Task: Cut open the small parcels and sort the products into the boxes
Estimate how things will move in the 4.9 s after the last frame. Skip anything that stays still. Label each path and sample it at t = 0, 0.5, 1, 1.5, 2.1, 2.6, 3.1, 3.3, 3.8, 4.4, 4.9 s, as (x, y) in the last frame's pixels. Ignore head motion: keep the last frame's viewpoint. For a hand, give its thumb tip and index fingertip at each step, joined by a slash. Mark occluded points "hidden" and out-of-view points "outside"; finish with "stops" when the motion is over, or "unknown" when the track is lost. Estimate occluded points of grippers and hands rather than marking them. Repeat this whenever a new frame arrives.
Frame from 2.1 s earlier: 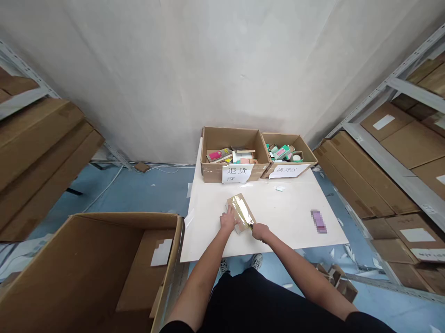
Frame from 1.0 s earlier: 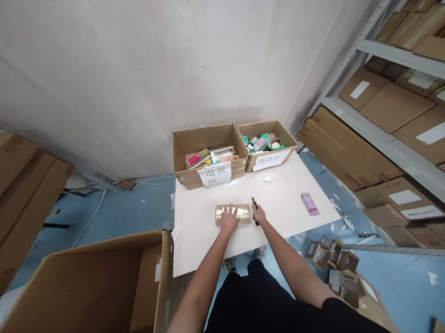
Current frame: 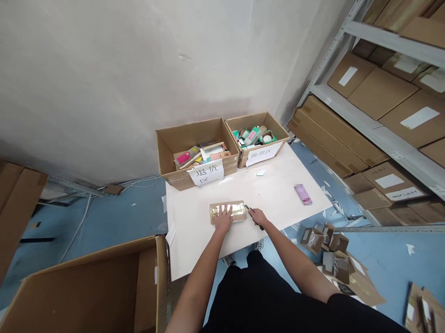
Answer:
small taped cardboard parcel: (228, 212) (229, 212) (235, 209) (235, 210) (234, 206) (233, 207) (233, 207) (233, 207) (233, 206) (238, 206) (235, 211)
yellow and black utility knife: (254, 216) (256, 221) (243, 192) (256, 214) (249, 193) (260, 204) (258, 205) (260, 208) (272, 211) (279, 195) (279, 195)
left hand: (233, 217)/(232, 206) (231, 214)/(231, 204) (228, 219)/(226, 212) (234, 222)/(232, 207) (241, 215)/(233, 208) (241, 210)/(236, 202) (241, 211)/(235, 202) (240, 210)/(234, 202) (236, 207)/(231, 198) (235, 204)/(228, 199) (226, 207)/(224, 214)
right hand: (248, 209)/(251, 217) (251, 213)/(253, 220) (237, 195)/(244, 194) (253, 209)/(254, 210) (244, 203)/(249, 195) (254, 197)/(257, 202) (252, 201)/(254, 205) (254, 204)/(257, 209) (270, 204)/(270, 207) (249, 206)/(251, 198) (239, 203)/(244, 194)

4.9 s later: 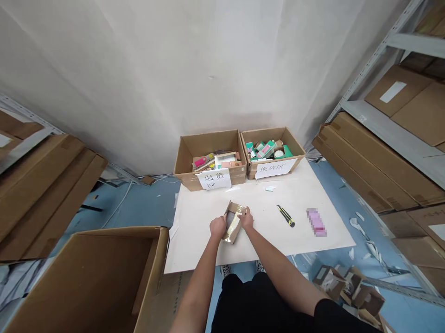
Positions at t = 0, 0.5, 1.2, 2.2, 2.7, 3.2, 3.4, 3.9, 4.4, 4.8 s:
small taped cardboard parcel: (234, 222) (234, 223) (238, 223) (224, 217) (215, 222) (212, 221) (200, 219) (193, 218) (190, 221) (190, 221)
white translucent wrapping sheet: hidden (227, 224) (227, 224) (216, 218) (208, 225) (207, 218) (206, 215) (227, 220) (241, 214) (263, 217)
flat pink product packet: hidden hidden hidden hidden hidden hidden (224, 223) (238, 216) (238, 216) (242, 218)
left hand: (225, 215)/(222, 222) (223, 222)/(222, 221) (233, 233)/(232, 231) (219, 243)/(219, 243) (206, 247)/(207, 246) (199, 243)/(201, 244) (191, 241)/(194, 242) (193, 241)/(198, 229) (224, 230)/(229, 224) (240, 224)/(235, 223)
right hand: (239, 214)/(247, 206) (237, 221)/(241, 207) (243, 226)/(242, 217) (222, 228)/(219, 215) (212, 233)/(210, 214) unknown

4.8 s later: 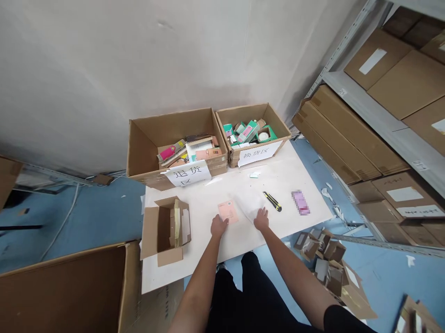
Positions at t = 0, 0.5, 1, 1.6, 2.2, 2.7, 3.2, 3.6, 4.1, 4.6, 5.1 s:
white translucent wrapping sheet: (250, 207) (246, 210) (246, 210) (246, 210) (246, 210) (246, 210) (246, 210) (246, 210) (250, 216) (252, 213) (222, 219)
flat pink product packet: (228, 213) (226, 213) (225, 199) (245, 176) (250, 177) (231, 176) (208, 148) (207, 155) stops
left hand: (227, 220)/(221, 219) (223, 217)/(220, 218) (224, 214)/(217, 204) (260, 197)/(251, 182) (263, 199)/(252, 184) (232, 190)/(223, 174) (198, 159)/(191, 147) (205, 179)/(205, 172) (245, 221)/(241, 211) (253, 232)/(260, 219) (187, 246)/(191, 234)
right hand: (257, 220)/(261, 209) (253, 213)/(251, 200) (236, 203)/(233, 197) (260, 207)/(252, 188) (273, 201)/(264, 184) (248, 183)/(243, 168) (213, 145)/(216, 136) (236, 176)/(237, 169) (262, 229)/(256, 218) (257, 214)/(253, 216) (233, 221)/(233, 215)

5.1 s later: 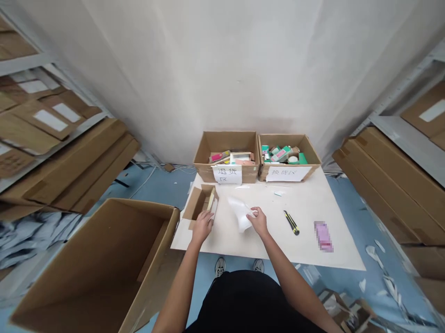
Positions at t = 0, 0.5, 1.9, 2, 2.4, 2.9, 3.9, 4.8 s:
small taped cardboard parcel: (202, 205) (213, 211) (361, 268) (384, 291) outside outside hidden hidden
white translucent wrapping sheet: (241, 213) (206, 203) (388, 287) (421, 318) outside hidden hidden hidden
left hand: (211, 221)/(215, 214) (203, 233)/(205, 229) (361, 299)/(367, 302) (391, 327)/(400, 332) outside (345, 291)/(360, 288) (87, 305)/(88, 290) (106, 268)/(103, 261)
right hand: (249, 215)/(250, 212) (212, 209)/(208, 208) (382, 329)/(384, 322) outside outside (371, 301)/(378, 286) (130, 275)/(118, 262) (121, 240)/(112, 233)

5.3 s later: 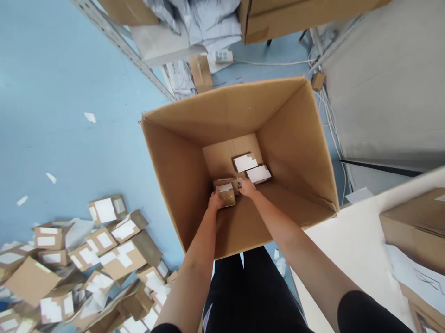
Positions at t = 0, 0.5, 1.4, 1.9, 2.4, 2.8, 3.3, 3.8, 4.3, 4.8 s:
yellow and black utility knife: outside outside outside outside outside outside (342, 325) (389, 317) (368, 330) outside
small parcel with white label: (225, 194) (227, 191) (317, 230) (341, 277) (377, 318) (370, 303) (366, 304) (362, 298) (365, 305) (369, 309)
left hand: (224, 200)/(220, 190) (226, 196)/(222, 190) (284, 233)/(294, 221) (322, 291)/(325, 275) (354, 327)/(361, 317) (353, 293)/(373, 279) (353, 303)/(373, 289) (352, 309)/(371, 293) (356, 314)/(377, 300) (361, 319)/(377, 302)
right hand: (240, 189)/(237, 178) (232, 199)/(231, 187) (325, 258)/(321, 244) (321, 300)/(335, 286) (350, 330)/(365, 320) outside (340, 327)/(342, 325) (383, 326)/(392, 311) outside/(365, 323) outside

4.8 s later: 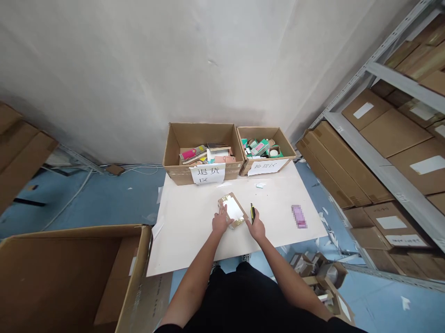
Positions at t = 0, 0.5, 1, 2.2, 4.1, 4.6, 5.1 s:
yellow and black utility knife: (252, 214) (259, 200) (254, 213) (250, 216) (246, 212) (239, 215) (229, 216)
small parcel with white label: (232, 210) (238, 212) (236, 213) (235, 211) (232, 214) (226, 212) (214, 216)
left hand: (232, 220)/(227, 205) (239, 221)/(236, 211) (237, 221)/(235, 211) (230, 224)/(235, 210) (226, 221)/(221, 217) (228, 230)/(226, 217) (213, 224)/(208, 211)
right hand: (248, 220)/(255, 209) (260, 204)/(261, 196) (257, 221)/(254, 212) (245, 220)/(253, 211) (243, 210)/(243, 213) (235, 212)/(235, 216) (225, 215)/(227, 218)

